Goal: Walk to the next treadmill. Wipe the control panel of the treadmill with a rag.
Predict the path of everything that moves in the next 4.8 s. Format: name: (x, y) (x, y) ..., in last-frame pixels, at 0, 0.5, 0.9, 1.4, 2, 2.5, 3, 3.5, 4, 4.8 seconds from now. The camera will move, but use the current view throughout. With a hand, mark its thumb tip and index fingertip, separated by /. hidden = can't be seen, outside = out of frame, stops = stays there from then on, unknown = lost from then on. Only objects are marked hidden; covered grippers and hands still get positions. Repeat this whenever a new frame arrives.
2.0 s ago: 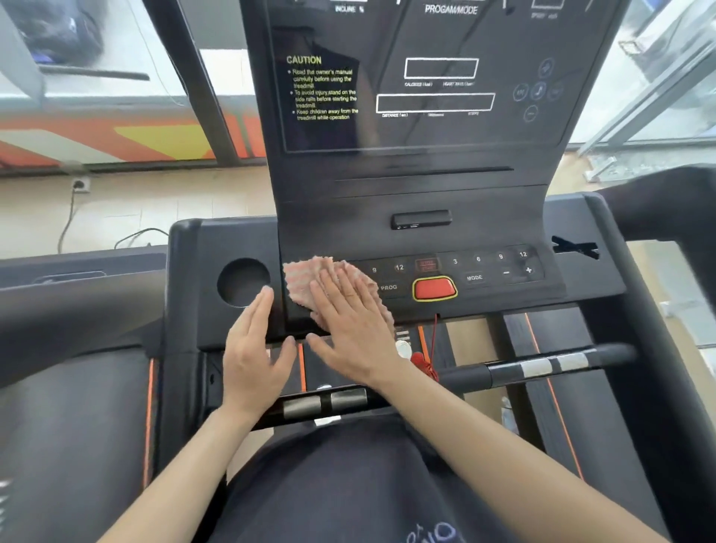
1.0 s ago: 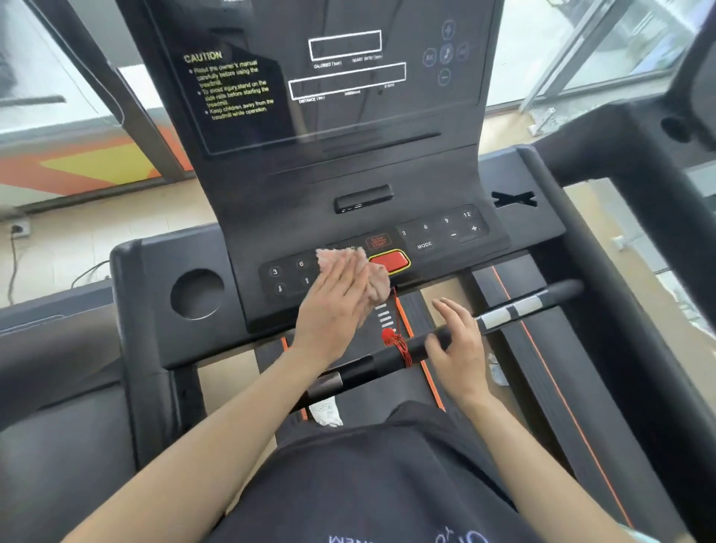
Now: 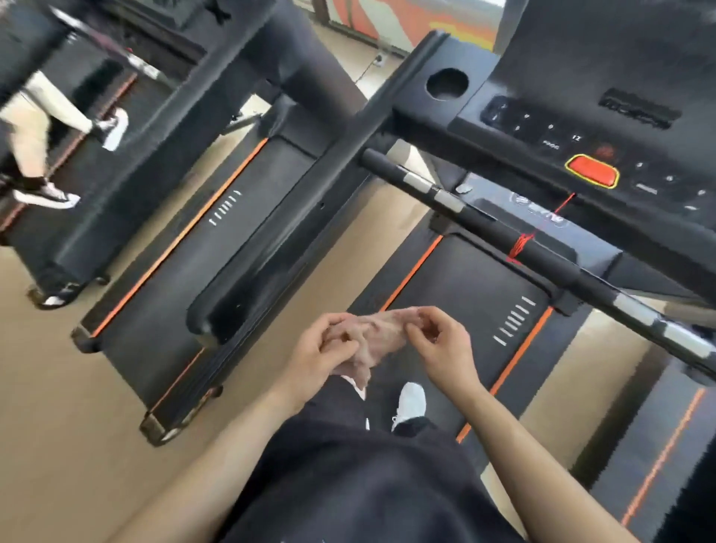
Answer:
pink rag: (373, 339) (191, 421) (51, 464) outside outside outside (6, 13) outside outside outside
left hand: (358, 347)/(359, 327) (172, 413)/(188, 422) (40, 475)/(34, 469) outside outside outside (9, 13)/(4, 12) outside outside outside
right hand: (410, 328)/(405, 322) (199, 426)/(200, 398) (72, 432)/(57, 442) outside outside (12, 152)/outside outside outside outside outside

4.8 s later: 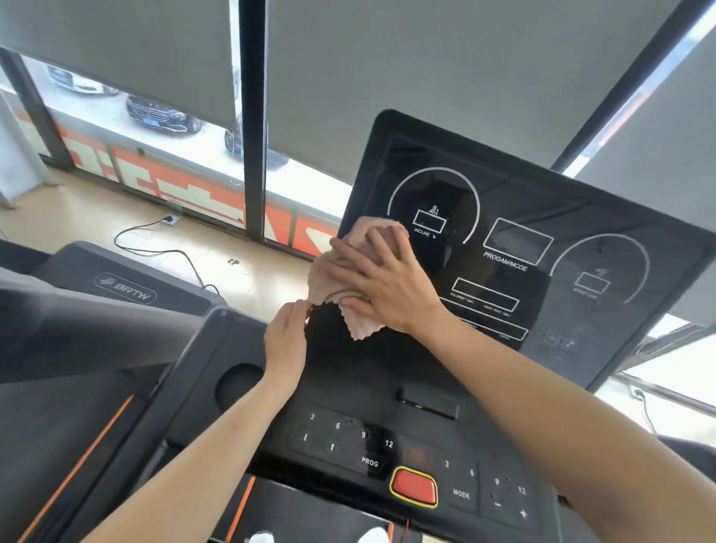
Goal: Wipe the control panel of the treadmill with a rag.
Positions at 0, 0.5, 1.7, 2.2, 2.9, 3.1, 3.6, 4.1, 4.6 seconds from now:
pink rag: (356, 274) (424, 152) (501, 206) (461, 327) (579, 223) (561, 276) (542, 346) (669, 260) (550, 413)
left hand: (305, 303)/(317, 311) (313, 317)/(314, 305) (329, 346)/(313, 308) (385, 385)/(395, 350) (388, 388)/(394, 351) (389, 388)/(392, 352) (420, 403)/(434, 367) (421, 409)/(434, 386) (420, 407)/(431, 390)
right hand: (342, 299)/(327, 255) (406, 167)/(418, 114) (474, 219)/(499, 171) (436, 345)/(456, 302) (550, 226)/(597, 189) (536, 269)/(582, 248) (525, 329)/(567, 319) (666, 252)/outside (537, 407)/(583, 393)

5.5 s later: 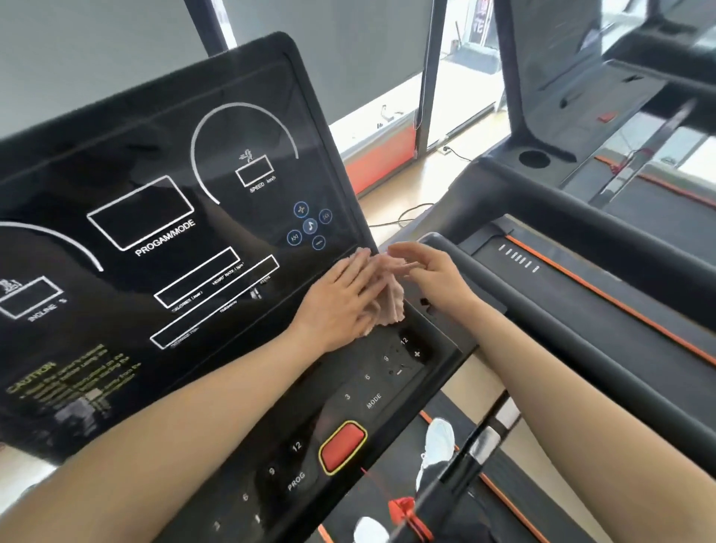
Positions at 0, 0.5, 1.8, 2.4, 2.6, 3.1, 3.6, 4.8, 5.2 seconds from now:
pink rag: (383, 291) (368, 299) (182, 484) (204, 473) (246, 425) (331, 344) (404, 308) (427, 338) (400, 364)
left hand: (376, 309)/(385, 271) (353, 312)/(370, 277) (179, 536)/(164, 486) (263, 529)/(242, 469) (304, 482)/(284, 423) (371, 404)/(353, 348) (442, 361)/(427, 314) (356, 435)/(310, 402) (354, 440)/(310, 402)
right hand: (409, 272)/(389, 252) (409, 325)/(400, 295) (372, 357)/(373, 331) (374, 362)/(373, 337) (385, 364)/(380, 343) (432, 344)/(428, 322) (468, 358)/(461, 341) (423, 374)/(405, 333) (388, 407)/(379, 361)

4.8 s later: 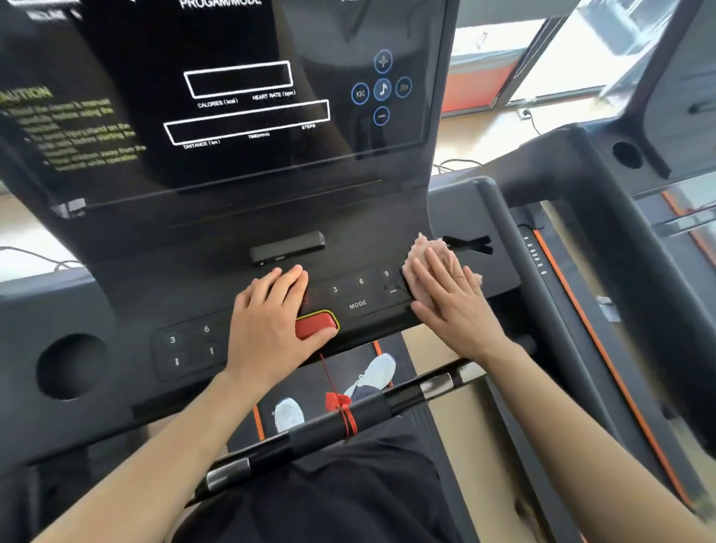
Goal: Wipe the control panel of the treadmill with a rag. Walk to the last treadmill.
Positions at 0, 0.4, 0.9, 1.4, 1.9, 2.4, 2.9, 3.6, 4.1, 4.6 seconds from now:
pink rag: (436, 272) (399, 283) (330, 305) (238, 325) (180, 370) (247, 335) (446, 422) outside outside outside
left hand: (330, 325)/(298, 277) (326, 328)/(298, 278) (237, 366)/(198, 307) (186, 397)/(115, 351) (204, 394)/(145, 350) (266, 360)/(239, 313) (452, 429)/(453, 426) outside outside outside
right hand: (416, 302)/(417, 258) (369, 315)/(379, 272) (302, 342)/(308, 295) (209, 375)/(213, 315) (242, 360)/(221, 334) (380, 374)/(386, 320) (470, 539)/(483, 488) outside outside outside

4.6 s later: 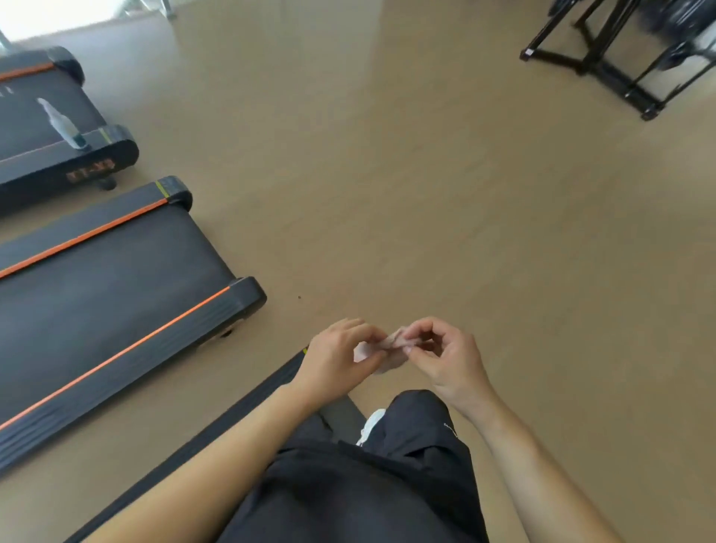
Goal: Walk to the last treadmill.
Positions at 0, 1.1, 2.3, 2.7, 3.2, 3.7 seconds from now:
pink rag: (386, 350) (389, 182) (204, 35) (126, 22) (25, 17) outside
left hand: (382, 352)/(382, 345) (375, 195)/(377, 183) (188, 36)/(187, 31) (111, 32)/(105, 24) (11, 33)/(12, 32) (11, 78)/(12, 81)
right hand: (407, 351)/(406, 345) (400, 185)/(404, 178) (217, 31)/(216, 27) (137, 12)/(136, 11) outside (9, 47)/(11, 48)

